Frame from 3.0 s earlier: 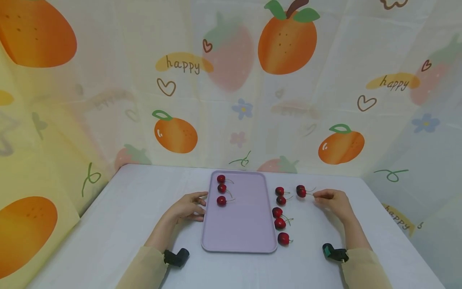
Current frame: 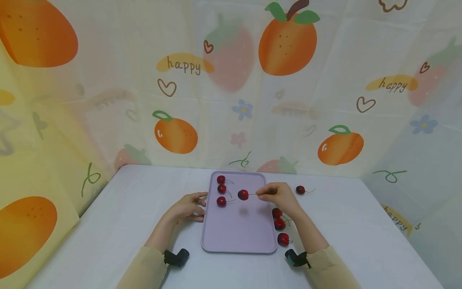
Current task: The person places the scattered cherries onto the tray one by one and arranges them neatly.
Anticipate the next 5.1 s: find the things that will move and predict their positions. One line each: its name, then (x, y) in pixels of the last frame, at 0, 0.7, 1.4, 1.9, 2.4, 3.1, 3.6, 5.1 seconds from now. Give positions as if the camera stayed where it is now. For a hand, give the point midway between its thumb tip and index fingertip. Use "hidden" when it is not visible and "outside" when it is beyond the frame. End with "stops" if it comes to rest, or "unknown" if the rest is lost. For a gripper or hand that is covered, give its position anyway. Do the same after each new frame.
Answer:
red cherry with stem: (243, 195) (226, 204) (222, 212) (222, 214) stops
right hand: (253, 195) (237, 202) (232, 208) (231, 210) (232, 212) (233, 212) (232, 209) (281, 185)

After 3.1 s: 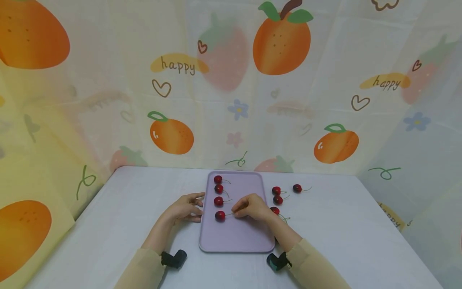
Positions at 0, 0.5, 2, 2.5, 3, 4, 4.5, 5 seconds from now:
right hand: (230, 212) (229, 209) (278, 184) (302, 178) (308, 182) (304, 189) stops

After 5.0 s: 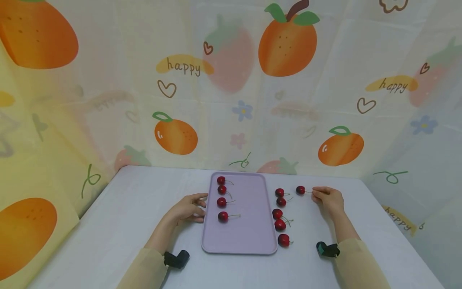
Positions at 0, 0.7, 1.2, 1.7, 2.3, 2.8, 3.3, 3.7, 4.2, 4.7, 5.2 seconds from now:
red cherry with stem: (300, 190) (295, 187) (288, 187) (279, 186) (269, 187) (260, 190) (247, 196) (237, 205) (231, 211) (229, 219) (226, 227)
right hand: (308, 190) (304, 185) (297, 184) (288, 184) (279, 184) (270, 186) (257, 192) (247, 198) (241, 204) (238, 211) (235, 218)

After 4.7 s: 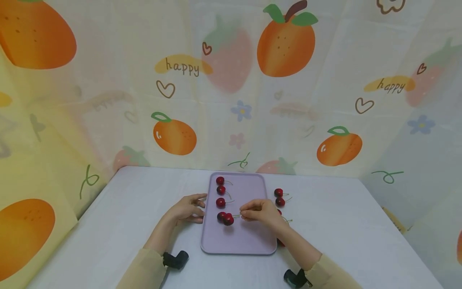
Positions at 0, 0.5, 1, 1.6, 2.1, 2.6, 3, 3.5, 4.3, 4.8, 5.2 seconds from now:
red cherry with stem: (228, 219) (225, 227) (225, 226) (219, 230) stops
right hand: (237, 211) (234, 218) (233, 225) (230, 230) (230, 229) (233, 222) (239, 215) (253, 204) (283, 186) (288, 184) (286, 188)

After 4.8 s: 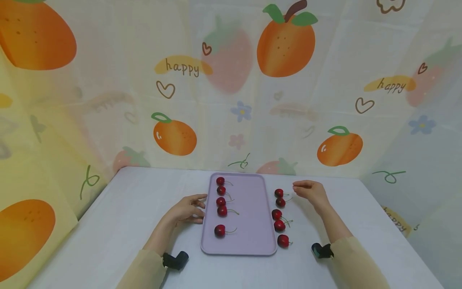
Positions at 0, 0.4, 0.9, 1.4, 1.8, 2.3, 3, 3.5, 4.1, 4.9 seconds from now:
red cherry with stem: (279, 193) (279, 193) (279, 193) (279, 193) (279, 193) (279, 193) (279, 192) (277, 187) (265, 179) (248, 172)
right hand: (289, 184) (287, 188) (283, 191) (283, 194) (283, 196) (283, 196) (283, 195) (282, 190) (269, 181) (253, 175)

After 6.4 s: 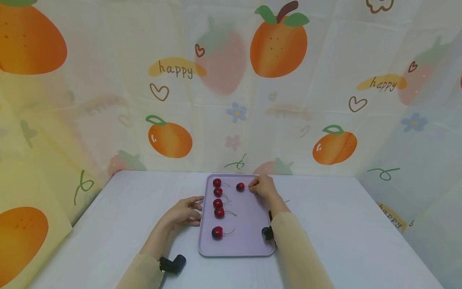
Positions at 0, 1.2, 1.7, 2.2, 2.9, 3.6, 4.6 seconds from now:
right hand: (245, 188) (252, 179) (268, 174) (283, 185) (285, 195) stops

